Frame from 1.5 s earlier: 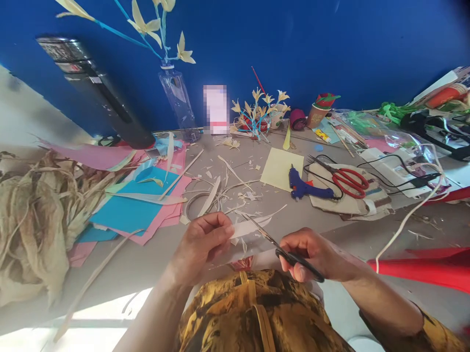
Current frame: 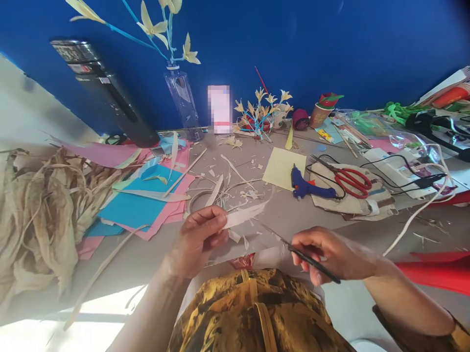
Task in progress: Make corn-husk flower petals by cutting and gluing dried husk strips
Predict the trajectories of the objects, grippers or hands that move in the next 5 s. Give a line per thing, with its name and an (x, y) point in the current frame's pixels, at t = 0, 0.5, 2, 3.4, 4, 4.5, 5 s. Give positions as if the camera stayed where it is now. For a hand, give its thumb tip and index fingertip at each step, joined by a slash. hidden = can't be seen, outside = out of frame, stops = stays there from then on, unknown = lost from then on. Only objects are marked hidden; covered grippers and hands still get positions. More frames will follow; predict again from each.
black-handled scissors: (294, 249) (277, 244) (283, 259) (256, 236) stops
pale corn-husk piece: (242, 216) (248, 222) (238, 240) (246, 206) (248, 208) (247, 208) (243, 211)
left hand: (228, 215)/(224, 224) (239, 221)/(232, 233) (233, 230)/(224, 236) (244, 210)/(247, 221) (249, 212)/(249, 225) (248, 213)/(247, 223) (245, 214)/(244, 226)
right hand: (300, 281)/(298, 268) (287, 267)/(281, 265) (285, 282)/(300, 285) (250, 252)/(260, 261) (250, 250)/(260, 259) (251, 248)/(260, 260) (250, 254)/(260, 264)

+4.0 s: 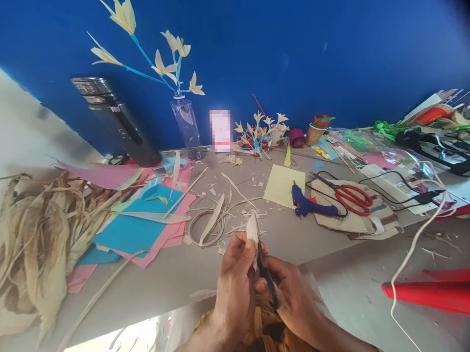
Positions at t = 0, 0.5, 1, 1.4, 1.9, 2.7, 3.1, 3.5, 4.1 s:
black-handled scissors: (263, 264) (262, 263) (262, 266) (262, 268) (265, 272) (283, 273) (286, 274) (286, 261) (289, 257)
pale corn-husk piece: (252, 232) (251, 232) (248, 235) (244, 237) (247, 240) (254, 241) (255, 247) (258, 236) (262, 232)
left hand: (254, 237)/(253, 250) (252, 238)/(252, 248) (250, 240)/(248, 252) (244, 240)/(245, 252) (246, 243)/(244, 256) (249, 246)/(244, 253) (247, 244)/(245, 245) (257, 224)/(257, 234) (267, 226)/(262, 233)
right hand: (257, 282)/(267, 289) (258, 279)/(267, 291) (257, 285)/(267, 296) (255, 285)/(272, 298) (256, 288)/(272, 298) (281, 305)/(301, 296) (281, 300)/(308, 290) (286, 278)/(314, 276) (288, 272)/(316, 270)

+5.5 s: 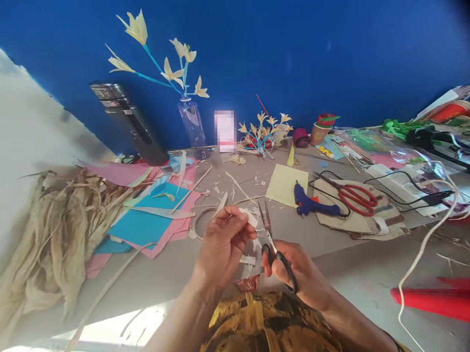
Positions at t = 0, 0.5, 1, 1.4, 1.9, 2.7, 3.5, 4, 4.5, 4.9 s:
black-handled scissors: (272, 246) (269, 256) (270, 250) (270, 253) (280, 244) (299, 221) (294, 224) (293, 224) (279, 235) (262, 249)
pale corn-husk piece: (249, 217) (251, 218) (259, 226) (257, 224) (257, 227) (269, 242) (266, 243) (269, 246) (254, 221) (251, 210)
left hand: (249, 215)/(240, 216) (253, 220)/(238, 217) (264, 230)/(252, 220) (263, 228)/(247, 219) (263, 233)/(249, 221) (262, 236)/(262, 232) (266, 245)/(258, 254) (259, 243)/(261, 253) (255, 225)/(251, 233) (254, 215)/(250, 222)
right hand: (269, 262)/(267, 273) (265, 275)/(265, 281) (263, 262)/(269, 274) (265, 271)/(267, 279) (268, 257)/(274, 269) (275, 233)/(277, 231) (272, 235)/(274, 232) (272, 236)/(274, 235) (279, 244)/(265, 250) (255, 265)/(262, 275)

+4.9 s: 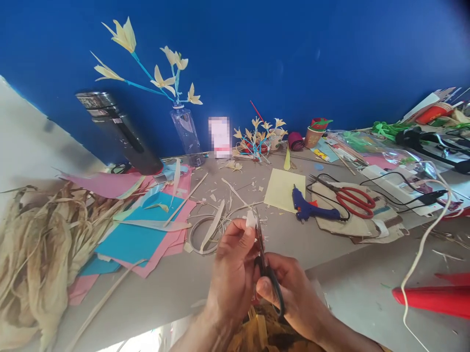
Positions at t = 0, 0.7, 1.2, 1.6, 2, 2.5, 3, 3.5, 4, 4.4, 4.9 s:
black-handled scissors: (264, 263) (260, 259) (296, 233) (300, 241) (301, 242) (302, 240) (305, 238) (296, 229) (292, 241) (294, 242) (297, 242)
pale corn-husk piece: (250, 221) (249, 223) (267, 248) (269, 263) (267, 263) (268, 259) (269, 249) (253, 244) (200, 206) (238, 181) hidden
left hand: (253, 226)/(249, 234) (252, 228)/(247, 237) (265, 251)/(257, 256) (268, 258)/(270, 267) (257, 258)/(259, 271) (247, 256)/(253, 264) (260, 258)/(264, 249) (259, 248)/(253, 252) (204, 212)/(195, 210) (237, 185)/(235, 181) (227, 168)/(225, 168)
right hand: (257, 283)/(264, 291) (253, 278)/(259, 293) (272, 250)/(274, 241) (274, 260)/(278, 253) (275, 260)/(279, 253) (277, 254)/(281, 249) (279, 248)/(284, 242) (278, 246)/(279, 237) (284, 251)/(289, 233) (285, 249)/(291, 238) (287, 251)/(293, 238)

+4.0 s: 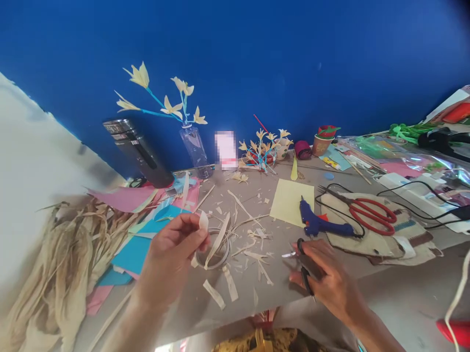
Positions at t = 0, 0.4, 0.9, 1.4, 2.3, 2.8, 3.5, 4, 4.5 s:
black-handled scissors: (300, 259) (303, 260) (306, 260) (299, 263) (281, 224) (268, 213) (266, 223) (267, 224) (273, 231)
pale corn-husk piece: (203, 222) (243, 194) hidden hidden hidden hidden hidden hidden hidden
long pale corn-husk strip: (220, 238) (220, 238) (220, 238) (223, 227) (239, 223) (252, 223) (248, 242) (247, 248) (250, 252)
left hand: (207, 229)/(200, 226) (242, 198)/(240, 194) (232, 181)/(230, 181) (219, 242)/(217, 247) (237, 234)/(233, 238) (255, 231)/(245, 239) (250, 250)/(240, 250) (250, 255)/(240, 256) (248, 258)/(241, 257)
right hand: (292, 270)/(296, 250) (292, 267)/(299, 255) (296, 270)/(301, 255) (289, 270)/(294, 256) (261, 240)/(263, 227) (250, 229)/(255, 223) (252, 244)/(254, 236) (252, 246)/(256, 239) (261, 247)/(260, 239)

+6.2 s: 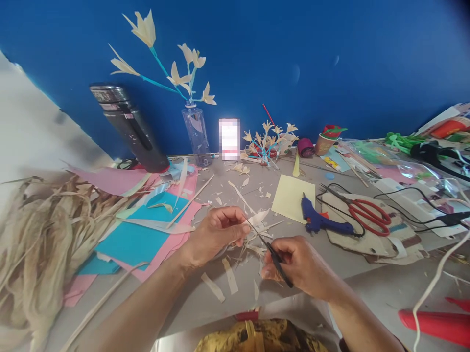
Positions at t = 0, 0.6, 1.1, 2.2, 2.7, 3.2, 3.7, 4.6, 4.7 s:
black-handled scissors: (275, 251) (268, 255) (281, 245) (283, 225) (279, 222) (277, 219) (279, 219) (265, 241) (262, 242)
long pale corn-husk strip: (253, 222) (243, 232) (235, 200) (253, 229) (241, 228) (247, 229) (248, 228) (242, 217) (244, 218)
left hand: (255, 228)/(243, 230) (244, 211)/(247, 221) (239, 206)/(235, 211) (256, 229)/(253, 239) (252, 239)/(245, 243) (258, 238)/(251, 240) (260, 236)/(255, 238) (242, 219)/(238, 221) (243, 220)/(238, 223)

